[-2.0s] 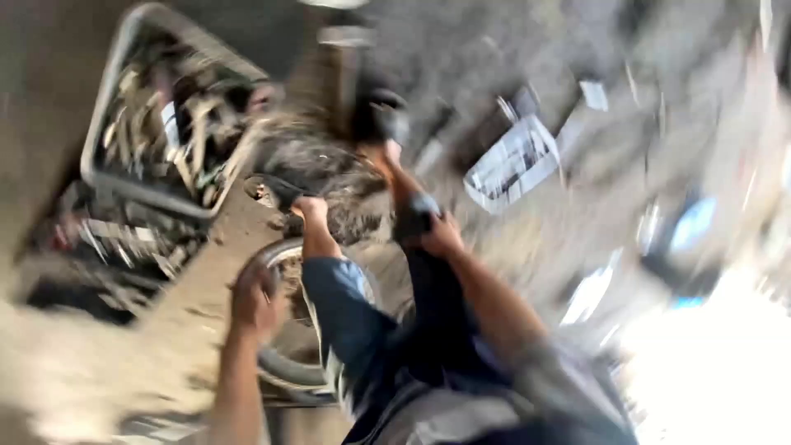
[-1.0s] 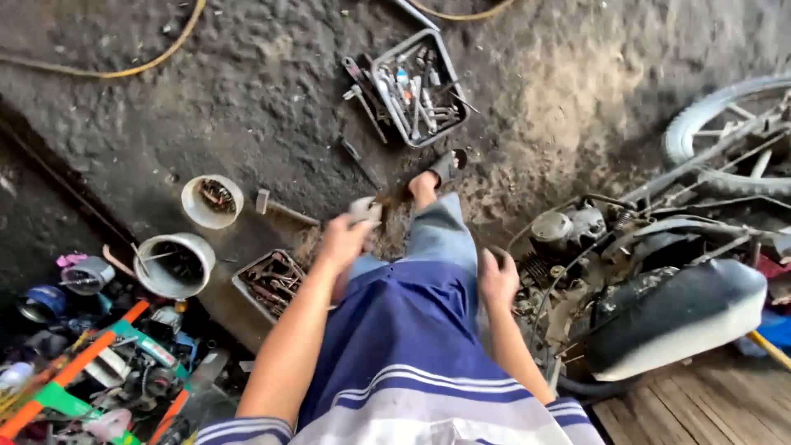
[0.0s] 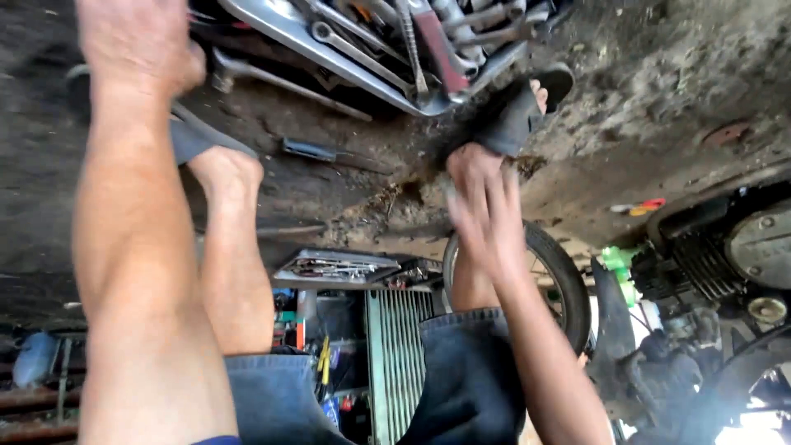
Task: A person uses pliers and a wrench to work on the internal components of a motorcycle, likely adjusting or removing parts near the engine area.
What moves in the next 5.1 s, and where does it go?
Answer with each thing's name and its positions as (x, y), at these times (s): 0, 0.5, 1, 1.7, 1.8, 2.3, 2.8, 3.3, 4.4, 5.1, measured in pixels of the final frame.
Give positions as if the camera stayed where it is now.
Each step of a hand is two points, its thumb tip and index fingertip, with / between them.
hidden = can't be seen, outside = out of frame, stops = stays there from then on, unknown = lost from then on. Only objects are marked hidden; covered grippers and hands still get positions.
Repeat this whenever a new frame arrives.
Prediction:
large silver adjustable wrench: (259, 165) (270, 260) outside hidden hidden hidden hidden hidden hidden hidden
left hand: (213, 68)/(194, 31) (298, 283)/(288, 296) unknown
right hand: (453, 205)/(483, 165) (474, 375)/(495, 335) unknown

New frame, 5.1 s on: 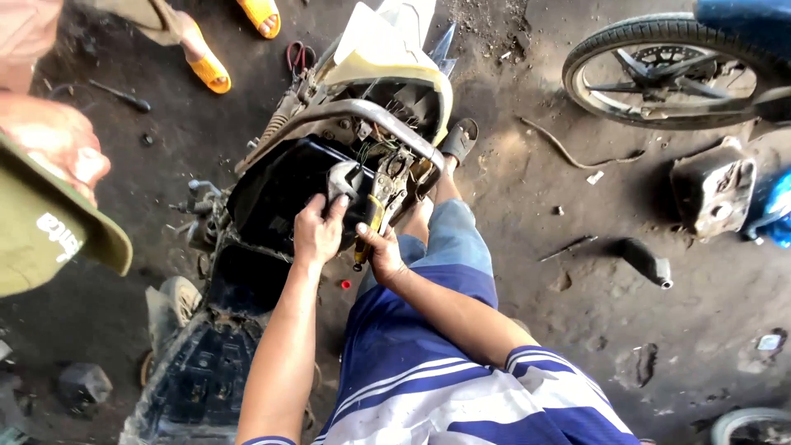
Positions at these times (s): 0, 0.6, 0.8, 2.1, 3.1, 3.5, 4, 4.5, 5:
large silver adjustable wrench: (336, 204) (362, 206) (362, 208) (326, 249) (550, 146) (538, 90) (515, 61) (516, 29) (503, 51)
left hand: (343, 199)/(334, 211) (379, 193)/(383, 201) (388, 195)/(389, 204) (324, 249)/(336, 256) (500, 117)/(515, 115) (455, 94)/(481, 86) (438, 82)/(467, 65) (437, 78)/(449, 54) (434, 86)/(455, 71)
right hand: (357, 219)/(362, 220) (420, 230)/(426, 226) (444, 197)/(451, 192) (416, 184)/(415, 177) (368, 69)/(362, 69) (340, 119)/(342, 132) (340, 115)/(342, 127) (345, 117)/(346, 123) (342, 110)/(341, 115)

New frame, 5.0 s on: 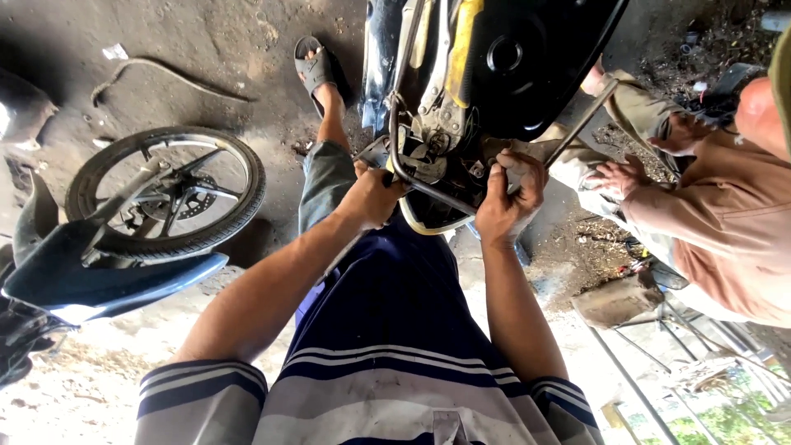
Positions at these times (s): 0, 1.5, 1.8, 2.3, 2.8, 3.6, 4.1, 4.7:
large silver adjustable wrench: (365, 229) (384, 214) (378, 217) (387, 219) (387, 224) (394, 224) (393, 220) (402, 224)
yellow-handled locking pliers: (454, 72) (452, 72) (452, 68) (444, 68) (416, 61) (434, 57) (446, 59) (417, 64)
left hand: (406, 183)/(393, 200) (363, 244)/(345, 241) (352, 258)/(352, 253) (366, 259)/(355, 267) (364, 261)/(354, 268) (373, 265)/(372, 272) (370, 254)/(368, 265) (387, 262)/(372, 273)
right hand: (495, 161)/(496, 159) outside/(439, 4) (452, 8)/outside outside (395, 3)/(381, 9) outside outside (383, 23)/(381, 18)

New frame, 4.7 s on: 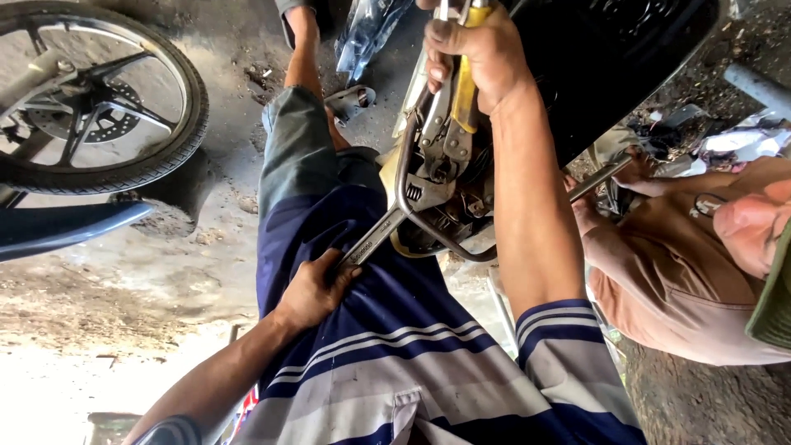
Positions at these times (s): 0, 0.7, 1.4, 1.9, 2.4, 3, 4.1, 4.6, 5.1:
large silver adjustable wrench: (379, 232) (374, 235) (380, 233) (378, 234) (377, 228) (380, 227) (375, 225) (378, 225) (358, 212)
yellow-handled locking pliers: (455, 96) (478, 103) (499, 108) (466, 98) (462, 90) (464, 94) (464, 90) (387, 78) (462, 329)
left hand: (357, 273)/(339, 279) (355, 272)/(341, 271) (356, 268)/(337, 265) (357, 270)/(340, 262) (355, 263)/(337, 258) (357, 266)/(337, 259) (356, 262)/(335, 257) (355, 261)/(339, 251) (342, 245)/(326, 235)
right hand: (428, 33)/(423, 15) (479, 9)/(477, 20) (534, 20)/(525, 14) (455, 24)/(446, 10) (444, 20)/(440, 1) (452, 15)/(448, 6) (452, 26)/(449, 9) (313, 74)/(294, 45) (461, 320)/(446, 288)

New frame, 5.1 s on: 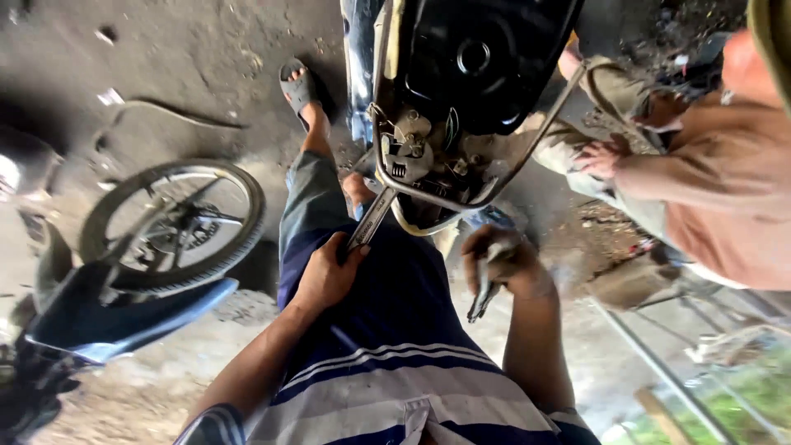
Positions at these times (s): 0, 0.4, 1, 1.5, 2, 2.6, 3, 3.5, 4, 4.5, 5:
large silver adjustable wrench: (376, 215) (370, 213) (363, 212) (362, 215) (345, 210) (335, 194) (350, 187) (341, 173) (333, 152) stops
yellow-handled locking pliers: (489, 278) (389, 281) (308, 303) (314, 286) outside outside outside outside outside outside (411, 42)
left hand: (369, 245)/(357, 244) (370, 245)/(346, 248) (354, 254)/(334, 240) (344, 305)/(344, 282) outside outside outside outside outside outside outside/(377, 10)
right hand: (482, 267)/(462, 245) (412, 247)/(386, 219) (348, 255)/(315, 250) (355, 268)/(312, 253) (328, 234)/(323, 244) (313, 221)/(295, 234) (332, 211)/(313, 227) (316, 194)/(300, 206) (308, 171)/(296, 182) (315, 176)/(300, 187) (317, 169)/(298, 181)

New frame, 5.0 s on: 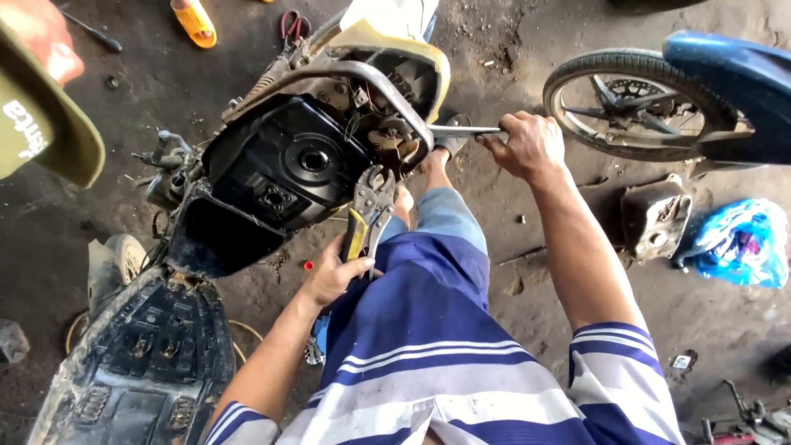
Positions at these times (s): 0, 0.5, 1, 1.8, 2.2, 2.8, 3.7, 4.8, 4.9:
large silver adjustable wrench: (457, 130) (455, 137) (471, 141) (471, 141) (471, 141) (471, 141) (471, 141) (471, 141) (474, 135)
yellow-handled locking pliers: (366, 220) (373, 209) (382, 194) (384, 187) (384, 188) (382, 184) (382, 187) stops
left hand: (386, 267)/(378, 247) (389, 261)/(387, 215) (387, 248)/(390, 212) (397, 238)/(397, 194) (396, 239)/(393, 196) (393, 226)/(398, 214) (397, 230)/(405, 219) (383, 228)/(411, 221) (386, 228)/(411, 218)
right hand: (481, 138)/(504, 133) (475, 148)/(495, 142) (387, 182)/(408, 162) (376, 174)/(386, 166) (376, 174)/(385, 165) (374, 172)/(384, 164) (372, 175)/(382, 166) (525, 140)/(506, 151) (541, 130)/(519, 130)

